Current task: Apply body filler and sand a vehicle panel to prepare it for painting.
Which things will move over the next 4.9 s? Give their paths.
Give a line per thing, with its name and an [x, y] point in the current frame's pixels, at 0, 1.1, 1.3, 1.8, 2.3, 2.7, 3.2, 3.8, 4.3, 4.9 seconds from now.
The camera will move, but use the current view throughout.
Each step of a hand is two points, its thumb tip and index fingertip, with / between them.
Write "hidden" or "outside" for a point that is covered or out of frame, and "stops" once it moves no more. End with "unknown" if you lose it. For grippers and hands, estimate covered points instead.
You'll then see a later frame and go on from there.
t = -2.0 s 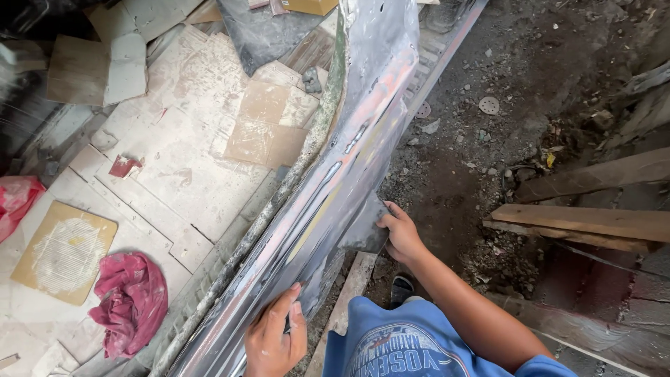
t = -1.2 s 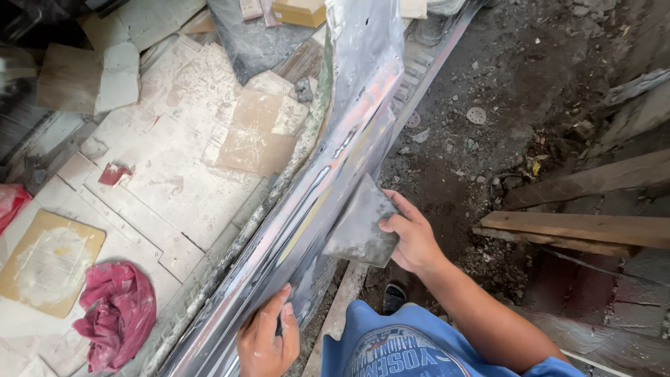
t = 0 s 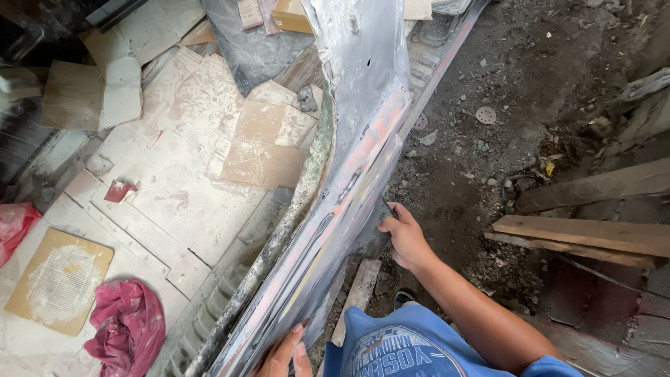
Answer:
metal filler spreader blade: [372, 232] [379, 222] [383, 219] [383, 216] [392, 218] [426, 297] outside outside [414, 221] [390, 238]
metal filler spreader blade: [313, 327] [321, 319] [318, 312] [324, 314] [320, 313] [357, 339] outside outside [321, 370] [308, 338]
left hand: [298, 341]/[295, 324] [309, 335]/[304, 320] [308, 333]/[302, 317] [309, 329]/[301, 313] [309, 327]/[300, 311] [330, 345]/[316, 328] outside outside outside/[305, 367] [298, 354]/[289, 337]
right hand: [383, 225]/[378, 208] [391, 217]/[386, 201] [403, 213]/[395, 189] [399, 209]/[391, 192] [413, 212]/[400, 182] [450, 301]/[434, 265] outside outside/[398, 360] [424, 231]/[419, 205] [389, 249]/[384, 225]

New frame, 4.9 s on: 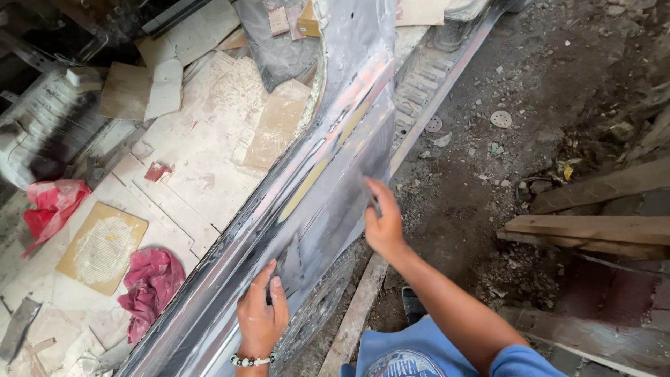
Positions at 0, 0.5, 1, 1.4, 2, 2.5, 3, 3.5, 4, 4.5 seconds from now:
metal filler spreader blade: [370, 196] [380, 185] [388, 180] [372, 205] [397, 173] [386, 185] [394, 180] [382, 191] [380, 189] [390, 180]
metal filler spreader blade: [287, 268] [286, 264] [323, 236] [330, 219] stops
left hand: [277, 281]/[270, 264] [275, 277]/[269, 260] [314, 238]/[318, 215] [318, 227]/[320, 209] [321, 223]/[322, 204] [322, 224]/[322, 206] [325, 226]/[326, 207] [323, 223]/[323, 203] stops
right hand: [370, 207]/[364, 181] [378, 196]/[370, 166] [387, 193]/[382, 163] [374, 215]/[371, 184] [396, 185]/[397, 154] [391, 197]/[378, 169] [395, 195]/[385, 168] [385, 204]/[373, 178] [381, 202]/[374, 171] [392, 192]/[385, 166]

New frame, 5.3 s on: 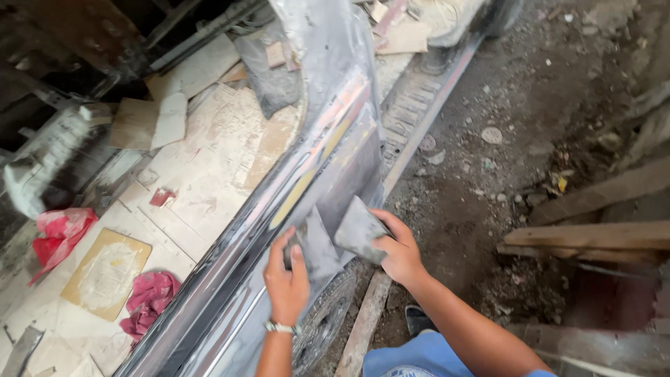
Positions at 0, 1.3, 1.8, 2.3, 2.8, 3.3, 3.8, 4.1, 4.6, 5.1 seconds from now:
metal filler spreader blade: [361, 231] outside outside outside outside outside outside outside outside outside
metal filler spreader blade: [313, 246] outside outside outside outside outside outside outside outside outside
left hand: [296, 250]/[292, 232] outside outside outside outside outside outside outside outside outside
right hand: [376, 241]/[366, 215] outside outside outside outside outside outside outside outside outside

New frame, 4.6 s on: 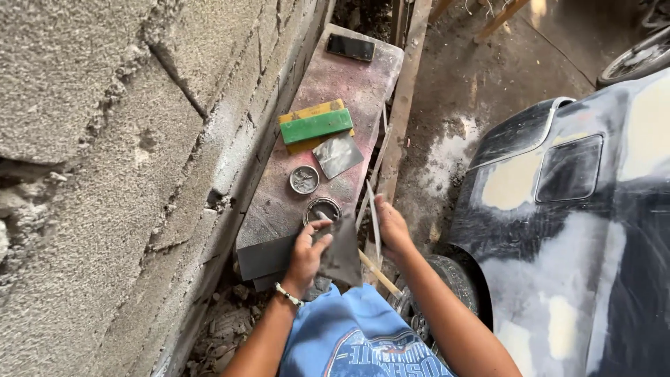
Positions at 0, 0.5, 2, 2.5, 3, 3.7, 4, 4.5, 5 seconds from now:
metal filler spreader blade: [374, 220] [345, 242] [372, 270] [352, 222] [337, 234] [328, 237] [342, 249] [287, 258] [308, 292]
metal filler spreader blade: [340, 251] [324, 236] [334, 238] [338, 256] [331, 254] [317, 267] [304, 264] [288, 236] [296, 228]
left hand: [330, 236]/[331, 225] [311, 238]/[306, 219] [319, 226]/[320, 226] [315, 233]/[315, 225] [309, 234]/[303, 223] [319, 266]/[318, 250] [295, 253]/[293, 245] [275, 253]/[269, 232] [293, 230]/[311, 231]
right hand: [374, 199]/[366, 211] [352, 258]/[343, 241] [378, 252]/[378, 246] [358, 247]/[344, 231] [358, 254]/[348, 239] [343, 258]/[338, 244] [343, 260]/[341, 249] [312, 277]/[304, 257] [325, 310]/[312, 300]

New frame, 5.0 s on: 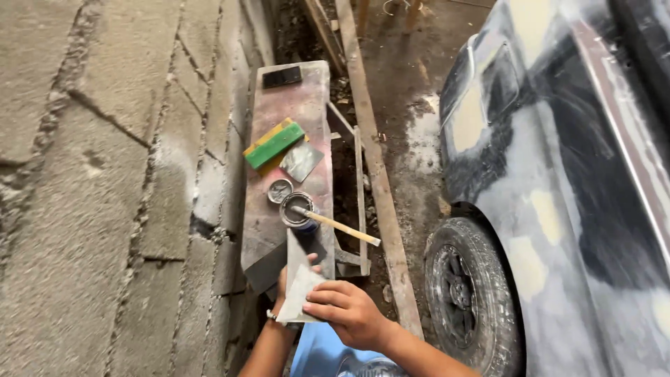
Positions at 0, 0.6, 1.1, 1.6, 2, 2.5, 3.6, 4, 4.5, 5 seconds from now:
metal filler spreader blade: [301, 298] [346, 267] [368, 315] [327, 307] [306, 294] [306, 285] [341, 300] [364, 336] [401, 314] [353, 323]
metal filler spreader blade: [296, 258] [313, 288] [300, 270] [253, 264] [258, 263] [295, 284] [327, 301] [343, 302] [370, 291] [337, 274]
left hand: [294, 260]/[311, 256] [317, 268]/[330, 270] [292, 253]/[299, 253] [244, 244]/[251, 243] [252, 236]/[256, 237] [296, 251]/[301, 254] [329, 273]/[332, 269] [338, 281]/[342, 270] [353, 287]/[356, 278] [346, 260]/[359, 268]
right hand: [322, 311]/[305, 304] [355, 263]/[355, 253] [375, 292]/[364, 281] [326, 261]/[319, 258] [324, 251]/[307, 260] [329, 255]/[313, 264] [364, 258]/[344, 268] [381, 309]/[353, 299] [410, 325]/[409, 327] [343, 335]/[352, 316]

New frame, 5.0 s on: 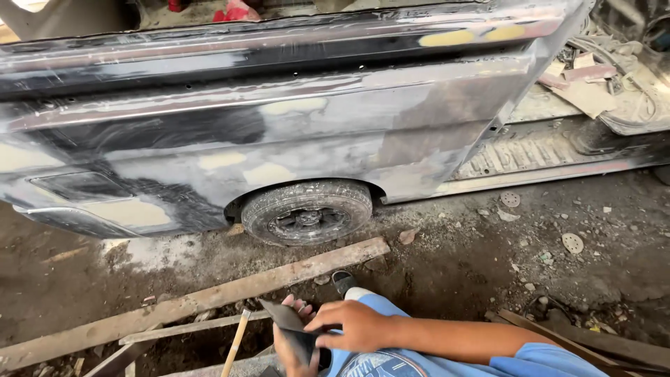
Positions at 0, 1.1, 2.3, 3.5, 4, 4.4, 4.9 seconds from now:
metal filler spreader blade: [314, 333] hidden [461, 139] [475, 108] [480, 109] [475, 105] [418, 149]
metal filler spreader blade: [291, 325] [385, 207] [402, 139] [440, 168] [440, 167] [438, 174] [418, 186]
left hand: [279, 314]/[290, 299] [378, 181]/[380, 194] [384, 119]/[385, 130] [447, 139]/[440, 134] [445, 138]/[439, 134] [444, 144]/[436, 143] [418, 150]/[409, 156]
right hand: [322, 346]/[309, 332] [452, 108]/[456, 123] [464, 147]/[461, 141] [482, 111]/[482, 108] [487, 113]/[489, 109] [482, 109]/[484, 104] [429, 149]/[425, 147]

